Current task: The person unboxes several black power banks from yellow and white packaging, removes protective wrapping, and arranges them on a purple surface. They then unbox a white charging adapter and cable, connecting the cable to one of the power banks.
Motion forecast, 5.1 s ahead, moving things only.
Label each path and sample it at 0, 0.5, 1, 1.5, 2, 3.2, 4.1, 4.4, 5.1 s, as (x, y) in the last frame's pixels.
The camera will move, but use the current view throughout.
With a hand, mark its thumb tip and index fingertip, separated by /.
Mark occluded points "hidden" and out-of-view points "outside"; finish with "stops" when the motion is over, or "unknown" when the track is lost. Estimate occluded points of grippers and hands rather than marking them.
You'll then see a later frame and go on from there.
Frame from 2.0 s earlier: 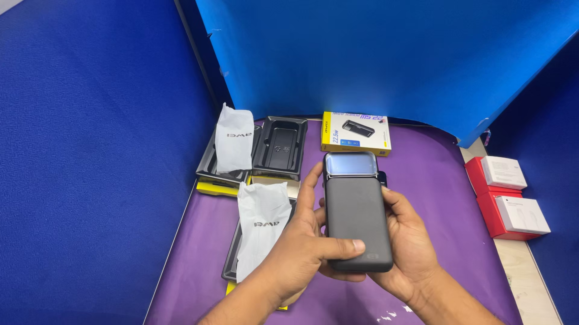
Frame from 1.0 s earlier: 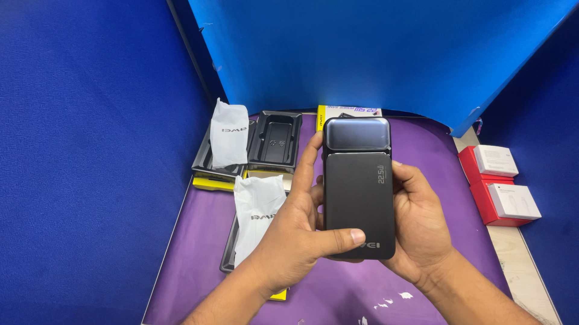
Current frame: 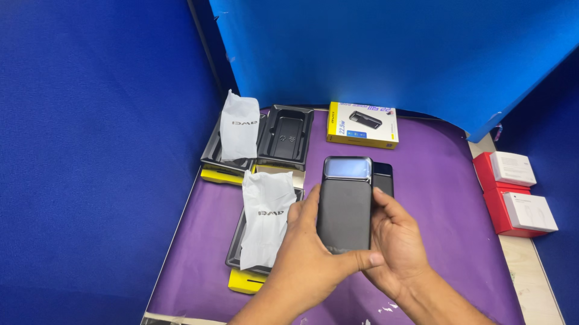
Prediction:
black power bank: (346, 206) (271, 213) (264, 217) (263, 215) (316, 205) (410, 198) (412, 190) (412, 186) (416, 189)
empty white wrapper: (266, 217) (266, 217) (266, 217) (266, 217) (266, 217) (244, 206) (248, 201) stops
black plastic tray: (242, 239) (242, 239) (242, 239) (242, 239) (242, 239) (236, 228) (249, 217) stops
opened yellow and white box: (248, 278) (248, 278) (248, 278) (248, 278) (248, 278) (277, 219) (287, 208) stops
left hand: (381, 261)/(335, 179) (287, 246)/(254, 213) (283, 244)/(246, 223) (279, 242)/(243, 218) (324, 240)/(297, 212) (281, 240)/(292, 224) (358, 187)/(335, 157) (362, 188)/(339, 154) (348, 179)/(331, 165)
right hand: (377, 191)/(342, 191) (291, 212)/(284, 204) (311, 208)/(297, 207) (332, 210)/(316, 211) (314, 215)/(306, 218) (417, 193)/(420, 196) (419, 183)/(423, 183) (417, 175)/(421, 177) (394, 120)/(396, 129)

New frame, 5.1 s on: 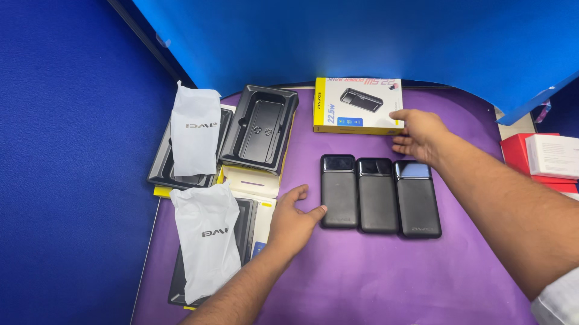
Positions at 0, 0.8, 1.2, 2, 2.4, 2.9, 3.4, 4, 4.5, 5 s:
yellow and white power bank box: (358, 105) (356, 105) (358, 102) (355, 127) (349, 159) (358, 181) (354, 187) (350, 180) (353, 185) (360, 191)
empty white wrapper: (207, 238) (207, 238) (207, 238) (207, 238) (207, 238) (176, 248) (176, 252) (159, 284) (160, 270) (163, 265)
black plastic tray: (214, 253) (214, 253) (214, 253) (214, 253) (214, 253) (182, 262) (172, 273) (155, 302) (155, 293) (156, 289)
opened yellow and white box: (261, 237) (261, 237) (261, 237) (261, 237) (261, 237) (221, 269) (192, 288) (206, 248) (209, 296) (211, 309)
black plastic tray: (260, 128) (260, 128) (260, 128) (260, 128) (260, 128) (260, 128) (260, 128) (260, 128) (255, 138) (246, 143)
opened yellow and white box: (251, 178) (251, 178) (251, 178) (251, 178) (251, 178) (251, 178) (251, 178) (251, 178) (239, 189) (235, 197)
left hand: (325, 210)/(306, 186) (320, 214)/(307, 197) (319, 214)/(305, 198) (306, 217)/(303, 209) (260, 211)/(295, 204) (264, 265)/(228, 245) (236, 264)/(244, 235) (226, 283)/(222, 268) (244, 243)/(249, 202) (248, 242)/(245, 209)
right hand: (392, 114)/(397, 122) (386, 104)/(383, 116) (392, 95)/(384, 102) (396, 129)/(387, 139) (406, 181)/(387, 182) (419, 225)/(393, 217) (415, 238)/(394, 228) (408, 229)/(391, 219) (416, 229)/(397, 223) (426, 235)/(404, 226)

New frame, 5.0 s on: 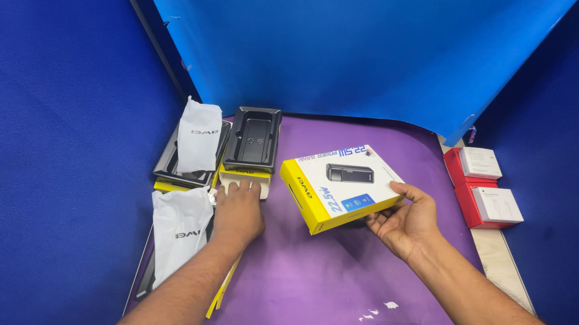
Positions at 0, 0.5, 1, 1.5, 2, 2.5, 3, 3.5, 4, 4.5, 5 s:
yellow and white power bank box: (341, 186) (337, 186) (332, 184) (328, 184) (328, 194) (329, 198) (329, 191) (327, 181) (329, 167) (283, 176) (295, 178)
empty white wrapper: (180, 233) (177, 253) (154, 255) (153, 242) stops
black plastic tray: (172, 255) (214, 315) (161, 273) (151, 262) stops
opened yellow and white box: (221, 275) (239, 274) (205, 273) (185, 251) (194, 251) stops
left hand: (255, 215)/(253, 189) (261, 228)/(242, 212) (231, 228)/(238, 218) (230, 217)/(238, 210) (232, 213)/(243, 205) (235, 213)/(243, 204) (260, 184)/(296, 184) (263, 183)/(283, 164) (306, 198)/(289, 143) (306, 198)/(281, 168) (319, 222)/(287, 156)
right hand: (394, 184)/(379, 188) (388, 183)/(375, 187) (382, 180)/(370, 184) (379, 179)/(365, 182) (380, 189)/(366, 192) (382, 193)/(366, 196) (390, 167)/(366, 170) (394, 169)/(364, 172) (390, 174)/(366, 176) (326, 211)/(322, 217) (305, 172)/(307, 163)

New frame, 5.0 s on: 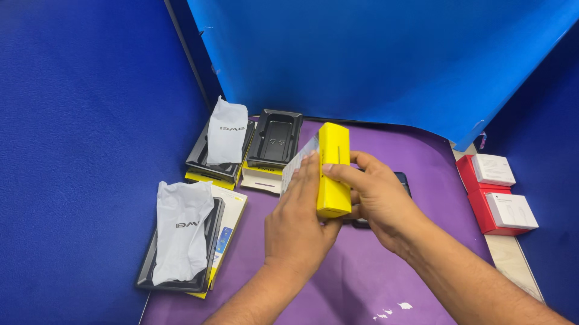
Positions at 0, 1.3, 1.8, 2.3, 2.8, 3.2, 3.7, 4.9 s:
yellow and white power bank box: (318, 172) (298, 190) (299, 189) (302, 194) (293, 191) (300, 193) (305, 202) (289, 179)
black plastic tray: hidden hidden hidden hidden (335, 197) (334, 196) (346, 217) hidden
left hand: (340, 214)/(313, 150) (261, 172)/(244, 174) (257, 168)/(244, 169) (253, 175)/(245, 174) (247, 176)/(245, 171) (250, 178)/(254, 175) (260, 182)/(253, 182) (249, 168)/(232, 180)
right hand: (329, 165)/(329, 160) (347, 201)/(337, 181) (346, 209)/(334, 188) (368, 216)/(344, 192) (354, 189)/(347, 171) (357, 190)/(356, 158) (372, 173)/(362, 176) (331, 236)/(339, 235)

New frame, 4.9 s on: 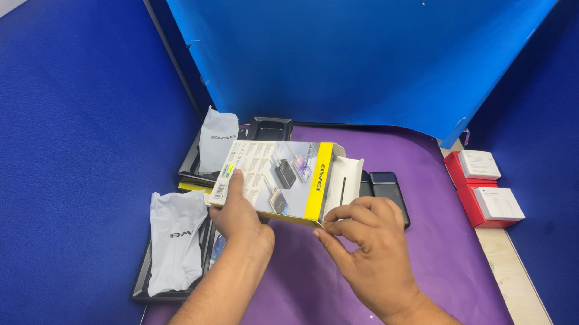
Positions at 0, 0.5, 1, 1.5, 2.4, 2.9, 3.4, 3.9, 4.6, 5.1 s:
yellow and white power bank box: (276, 181) (280, 186) (284, 170) (282, 172) (256, 191) (231, 172) (250, 214) (259, 259) (246, 239) (245, 237)
black plastic tray: hidden hidden hidden (353, 228) (339, 237) (326, 227) (367, 224) (360, 209) (351, 213) (353, 203)
left hand: (237, 173)/(221, 186) (251, 168)/(228, 173) (314, 167)/(274, 147) (318, 163)/(275, 141) (290, 208)/(260, 195) (255, 190)/(224, 186) (244, 215)/(242, 201) (244, 258)/(230, 246) (248, 257)/(228, 240) (244, 254)/(235, 235)
right hand: (318, 234)/(325, 233) (364, 206)/(347, 205) (383, 194)/(342, 203) (388, 188)/(340, 191) (348, 229)/(337, 227) (356, 233)/(348, 227) (402, 231)/(390, 229) (391, 215)/(382, 211) (385, 218)/(372, 215) (385, 210)/(376, 206)

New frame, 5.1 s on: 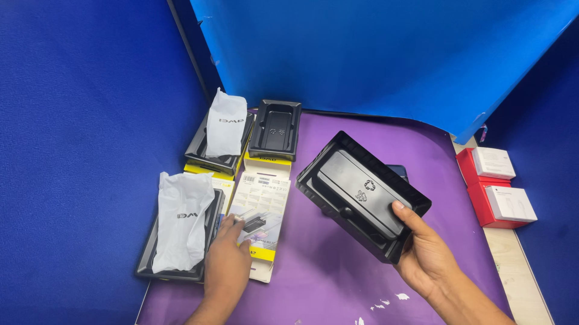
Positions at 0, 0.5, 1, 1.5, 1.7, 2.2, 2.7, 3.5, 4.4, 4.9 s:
yellow and white power bank box: (257, 222) (272, 213) stops
black plastic tray: (363, 196) (350, 197) (307, 212) (300, 196) (301, 195) (299, 190) (327, 216) (355, 216) (350, 209) (318, 190)
power bank in white wrapper: hidden hidden (320, 185) (313, 175) (316, 176) (310, 170) (343, 201) hidden (380, 222) (377, 221)
left hand: (248, 241)/(240, 221) (297, 198)/(287, 206) (270, 160)/(321, 173) (292, 173)/(306, 161) (293, 174)/(308, 163) (289, 169)/(304, 156) (349, 193)/(334, 174) (390, 198)/(324, 169) (384, 191)/(339, 161) (317, 162)/(313, 169)
right hand: (397, 205)/(386, 201) (364, 203)/(374, 181) (338, 230)/(334, 205) (324, 261)/(334, 206) (344, 219)/(352, 196) (340, 200)/(354, 182) (353, 188)/(337, 195) (378, 194)/(335, 207) (369, 220)/(351, 214) (381, 221)/(357, 210)

